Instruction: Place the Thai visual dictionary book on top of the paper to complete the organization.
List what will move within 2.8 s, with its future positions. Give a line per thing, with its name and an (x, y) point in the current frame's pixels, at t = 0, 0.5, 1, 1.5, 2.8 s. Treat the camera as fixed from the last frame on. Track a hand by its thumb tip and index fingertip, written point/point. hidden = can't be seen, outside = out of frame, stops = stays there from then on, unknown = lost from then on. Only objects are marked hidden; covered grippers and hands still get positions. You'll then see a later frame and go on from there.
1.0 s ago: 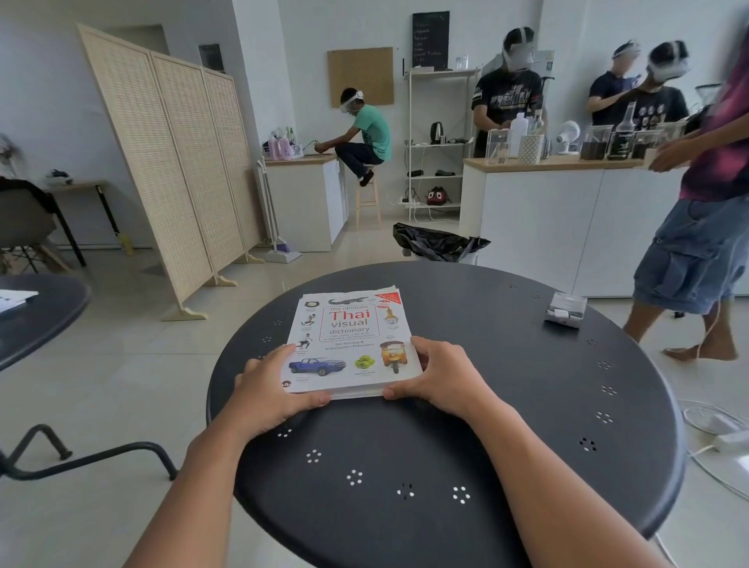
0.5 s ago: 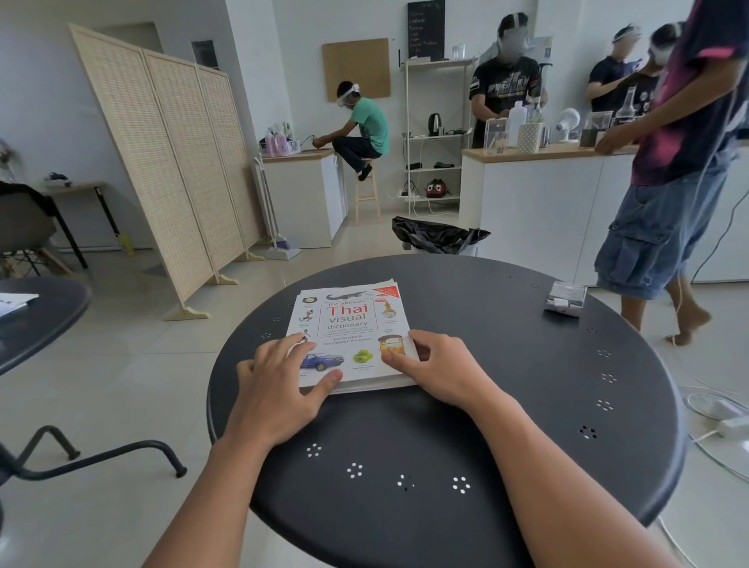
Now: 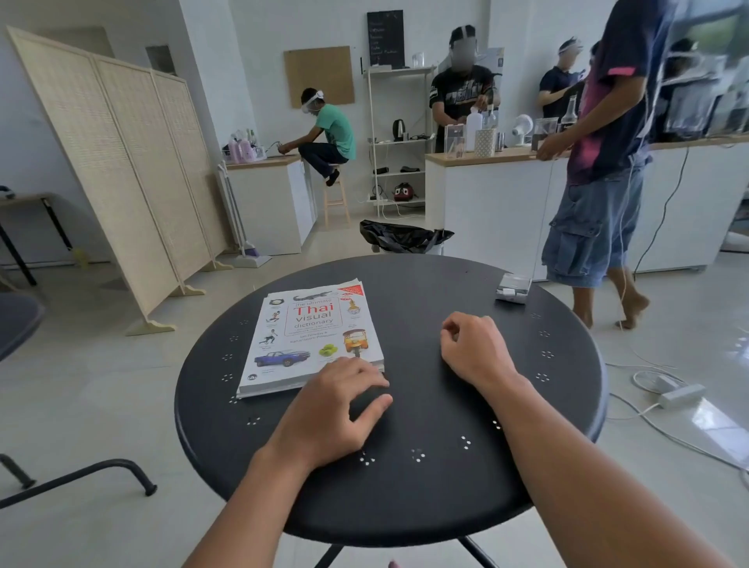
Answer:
small clear plastic box: (513, 288) (517, 289) (494, 295) (448, 333) (394, 331)
left hand: (392, 401)/(390, 385) (426, 429)/(427, 385) (425, 426)/(426, 388) stops
right hand: (450, 334)/(444, 338) (472, 317)/(502, 300) (467, 312)/(493, 302) (437, 320)/(467, 332) (401, 345)/(404, 316)

